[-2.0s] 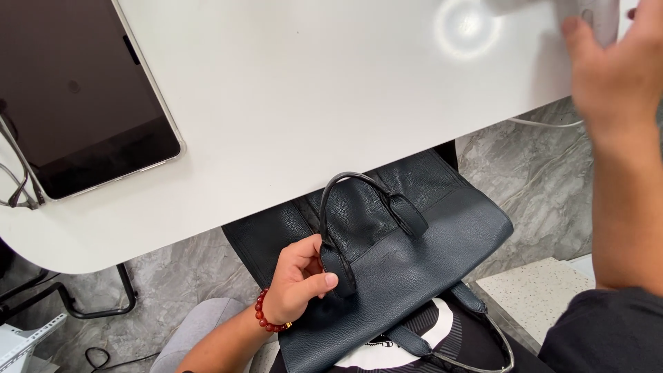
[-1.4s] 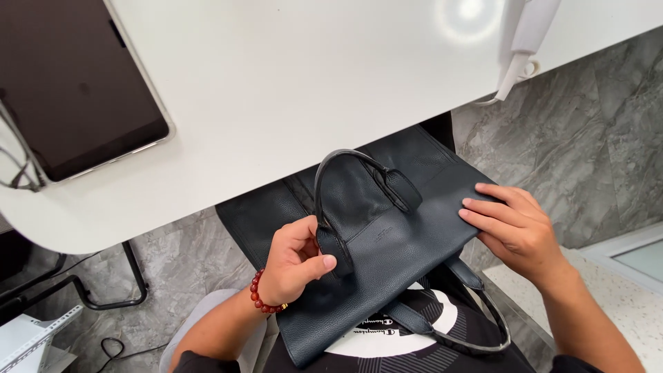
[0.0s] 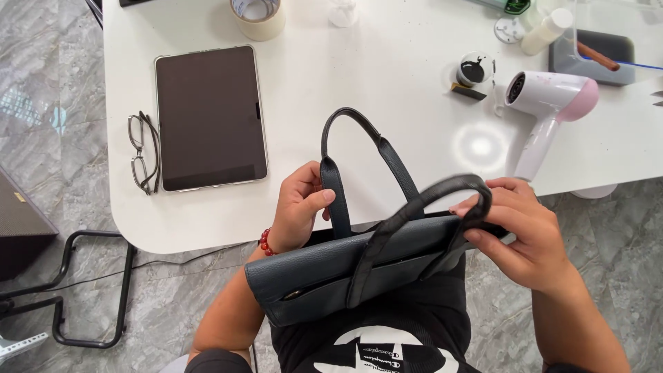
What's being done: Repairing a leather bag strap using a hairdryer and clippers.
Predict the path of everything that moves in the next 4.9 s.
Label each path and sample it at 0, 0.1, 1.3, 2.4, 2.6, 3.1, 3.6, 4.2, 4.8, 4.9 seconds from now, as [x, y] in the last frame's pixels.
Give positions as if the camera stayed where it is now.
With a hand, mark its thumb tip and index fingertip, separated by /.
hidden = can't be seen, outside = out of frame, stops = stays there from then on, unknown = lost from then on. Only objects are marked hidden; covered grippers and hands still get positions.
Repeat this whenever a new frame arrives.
dark navy leather bag: [363, 264] [364, 264] [370, 238] [376, 191] [377, 194] [379, 193] [379, 191] [381, 191] [382, 185] [382, 184]
left hand: [331, 192]/[333, 188] [331, 190]/[335, 187] [324, 177]/[336, 168] [349, 220]/[354, 219] [349, 230]/[358, 226] [356, 235]/[364, 235] [388, 256]/[394, 255] [388, 270]/[399, 268] [388, 263]/[399, 264] [388, 261]/[399, 263]
right hand: [465, 234]/[465, 216] [466, 243]/[467, 226] [464, 217]/[463, 200] [453, 211]/[462, 207] [456, 216]/[462, 210] [458, 220]/[460, 216] [451, 213]/[452, 213] [449, 215]/[454, 212] [476, 243]/[483, 244] [474, 246]/[483, 245]

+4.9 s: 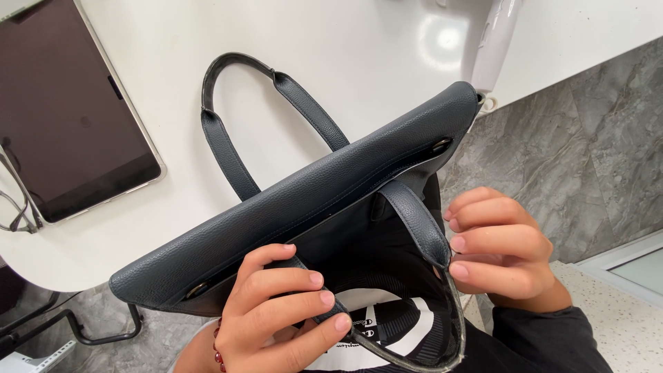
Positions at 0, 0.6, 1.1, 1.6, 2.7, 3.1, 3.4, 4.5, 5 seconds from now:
dark navy leather bag: [309, 202] [306, 211] [308, 217] [310, 215] [306, 211] [306, 207] [305, 208] [353, 249] [326, 277]
left hand: [338, 306]/[347, 319] [334, 314]/[342, 326] [346, 340]/[347, 343] [342, 339]/[358, 349] [330, 326]/[339, 324] [332, 324]/[338, 324] [329, 324]/[338, 324] [245, 167]/[247, 141] [279, 260]/[268, 220]
right hand: [445, 262]/[455, 263] [416, 269]/[447, 279] [423, 256]/[457, 279] [423, 259]/[461, 273] [417, 244]/[454, 271] stops

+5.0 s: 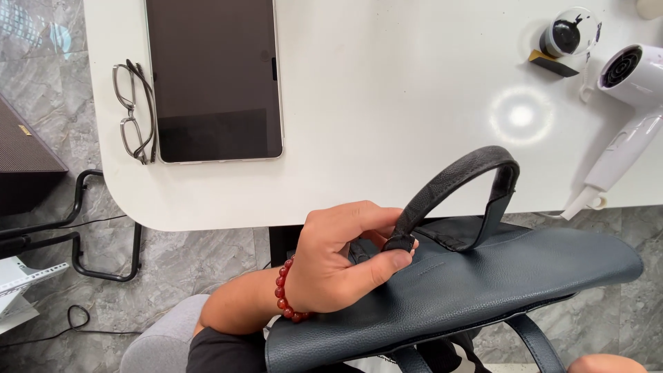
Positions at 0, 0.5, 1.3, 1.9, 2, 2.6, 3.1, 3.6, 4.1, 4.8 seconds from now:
dark navy leather bag: [456, 285] [451, 288] [459, 285] [480, 262] [481, 257] [483, 267] [426, 250] [436, 245] [464, 251] [471, 241]
left hand: [404, 255]/[409, 215] [398, 260]/[407, 228] [374, 240]/[390, 209] [359, 212]/[369, 178] [357, 205]/[367, 174] [363, 200]/[372, 167] [344, 155]/[350, 129] [238, 288]/[240, 272] outside/[521, 367] outside/[533, 366]

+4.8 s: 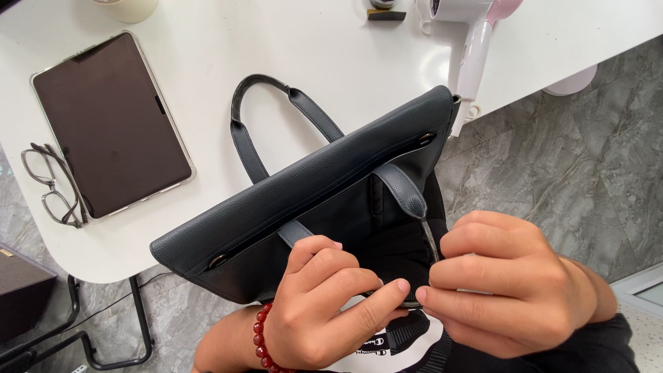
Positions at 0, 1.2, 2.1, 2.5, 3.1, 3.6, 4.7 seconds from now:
dark navy leather bag: [316, 197] [323, 208] [315, 205] [311, 202] [310, 207] [314, 207] [307, 211]
red-handled thread clippers: hidden hidden outside outside [531, 161] [472, 256] [470, 262]
left hand: [408, 314]/[402, 281] [411, 312]/[406, 284] [405, 314]/[401, 295] [397, 297]/[390, 282] [402, 284]/[401, 282] [384, 287]/[383, 290] [382, 292]/[380, 289]
right hand: [422, 310]/[423, 288] outside [621, 1]/outside [627, 3]/[631, 3] [523, 186]/[523, 159] [478, 281]/[437, 242] [481, 282]/[439, 256]

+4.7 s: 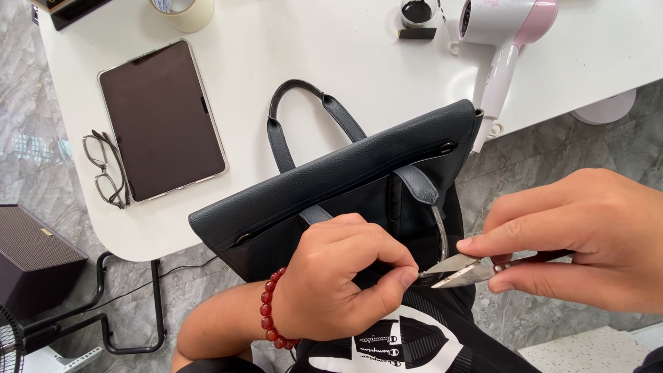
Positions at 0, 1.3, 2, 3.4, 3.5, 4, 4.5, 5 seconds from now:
red-handled thread clippers: [495, 265] [494, 259] [507, 252] [506, 240] [503, 248] [503, 294] [500, 300] [504, 310]
left hand: [407, 276]/[406, 270] [422, 266]/[417, 261] [407, 258]/[403, 257] [418, 278]/[411, 277] [421, 279]/[409, 281] [417, 286]/[412, 285] [420, 281]/[414, 277] [414, 289]/[411, 284]
right hand: [506, 285]/[463, 257] [499, 277]/[466, 252] [511, 274]/[480, 243] [488, 276]/[457, 221] [489, 279]/[457, 225] [521, 323]/[470, 270] [518, 329]/[471, 277] [526, 338]/[480, 282]

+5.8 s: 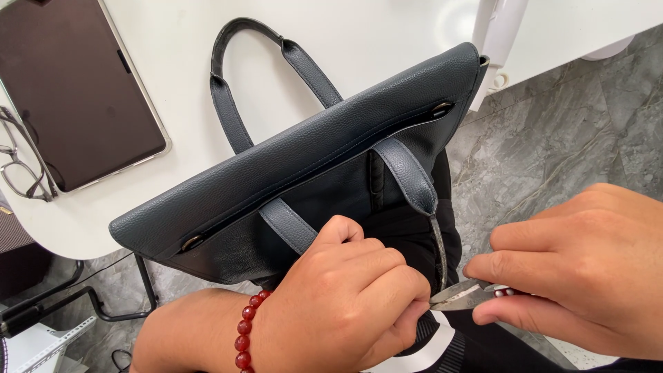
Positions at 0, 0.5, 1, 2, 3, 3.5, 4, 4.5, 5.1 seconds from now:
dark navy leather bag: [311, 171] [311, 172] [313, 172] [315, 172] [331, 193] [331, 182] [339, 162] [341, 162] [352, 159]
red-handled thread clippers: [492, 293] [490, 290] [492, 293] [490, 288] [523, 233] [521, 241] [506, 267] [500, 270] [484, 276]
left hand: [414, 304]/[408, 300] [412, 302]/[407, 299] [411, 307]/[410, 300] [415, 304]/[411, 300] [428, 331]/[455, 327] [429, 308]/[434, 297] [415, 295]/[418, 294] [415, 289]/[419, 293] [407, 292]/[421, 290]
right hand: [504, 320]/[480, 279] [503, 317]/[478, 279] [509, 321]/[481, 282] [500, 316]/[478, 282] [506, 269]/[488, 220] [514, 278]/[485, 229] [516, 298]/[479, 242] [512, 300]/[478, 248] [498, 303]/[469, 257]

